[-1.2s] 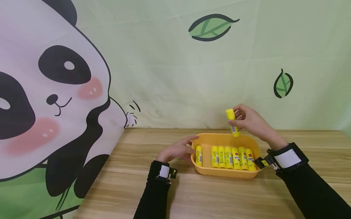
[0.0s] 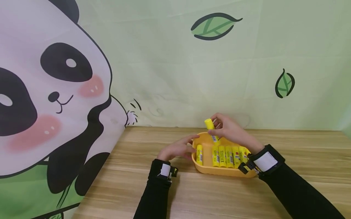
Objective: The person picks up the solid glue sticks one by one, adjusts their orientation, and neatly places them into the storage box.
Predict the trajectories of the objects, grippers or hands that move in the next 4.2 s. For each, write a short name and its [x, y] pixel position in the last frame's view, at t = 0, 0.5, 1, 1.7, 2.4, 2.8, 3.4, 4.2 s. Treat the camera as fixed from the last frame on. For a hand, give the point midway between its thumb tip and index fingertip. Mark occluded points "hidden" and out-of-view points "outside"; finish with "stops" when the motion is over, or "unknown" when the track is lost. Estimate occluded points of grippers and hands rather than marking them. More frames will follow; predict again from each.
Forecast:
yellow glue stick: [213, 132] [209, 137] [208, 141] [209, 149] [208, 154] [210, 157] [209, 158] hidden
right hand: [204, 126] [201, 131] [199, 134] [200, 144] [198, 146] [200, 149] [199, 150] unknown

